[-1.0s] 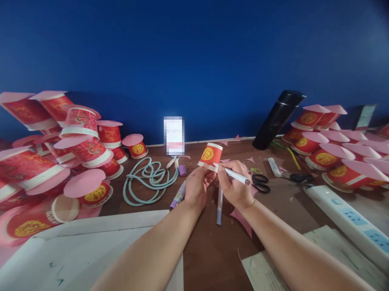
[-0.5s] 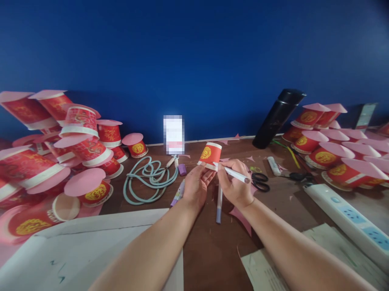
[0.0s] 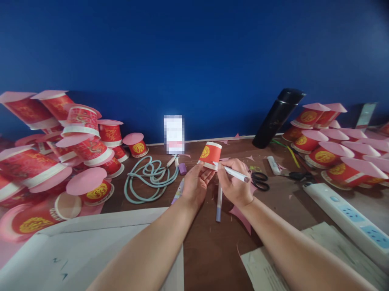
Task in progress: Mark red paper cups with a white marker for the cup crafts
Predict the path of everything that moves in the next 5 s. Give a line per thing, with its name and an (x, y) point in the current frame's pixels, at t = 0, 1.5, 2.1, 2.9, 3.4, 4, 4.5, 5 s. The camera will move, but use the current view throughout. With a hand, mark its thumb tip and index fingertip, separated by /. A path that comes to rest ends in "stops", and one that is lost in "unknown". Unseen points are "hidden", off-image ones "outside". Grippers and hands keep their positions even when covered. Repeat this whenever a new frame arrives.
white marker: (233, 173) (235, 174) (236, 174) (234, 174) (235, 174) (234, 166) (238, 166) (237, 168)
left hand: (204, 162)/(205, 161) (200, 161)/(202, 160) (200, 161)/(201, 160) (200, 162)/(201, 161) (199, 161)/(200, 161) (198, 159)/(198, 159) (210, 162)/(214, 160) (210, 163)/(209, 164)
right hand: (220, 166)/(221, 166) (221, 167)/(222, 166) (221, 168)/(221, 166) (220, 168)/(221, 168) (221, 168)/(221, 168) (222, 159)/(222, 160) (221, 161)/(224, 160) unknown

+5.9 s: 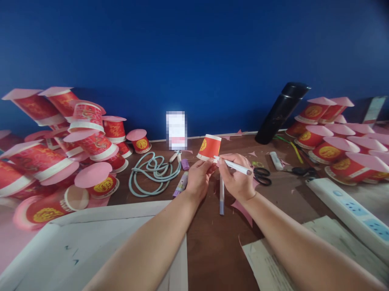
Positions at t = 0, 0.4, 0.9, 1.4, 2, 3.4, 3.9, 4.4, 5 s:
left hand: (215, 159)/(214, 162) (215, 159)/(214, 161) (215, 159)/(213, 161) (214, 159)/(212, 161) (212, 159)/(210, 163) (211, 158)/(209, 158) (208, 158)/(205, 157) (210, 159)/(209, 159) (210, 159)/(210, 158)

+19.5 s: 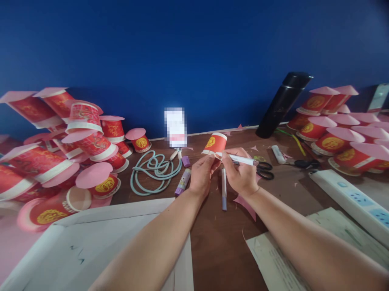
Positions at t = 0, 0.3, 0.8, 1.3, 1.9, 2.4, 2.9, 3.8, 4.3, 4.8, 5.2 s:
white marker: (239, 159) (239, 160) (239, 159) (241, 158) (242, 158) (238, 161) (240, 160) (242, 155) (243, 151) stops
right hand: (224, 155)/(223, 155) (224, 156)/(224, 156) (225, 155)/(224, 157) (226, 155)/(225, 156) (226, 154)/(226, 154) (223, 157)/(223, 158) (224, 156)/(223, 157) (227, 152)/(226, 153) stops

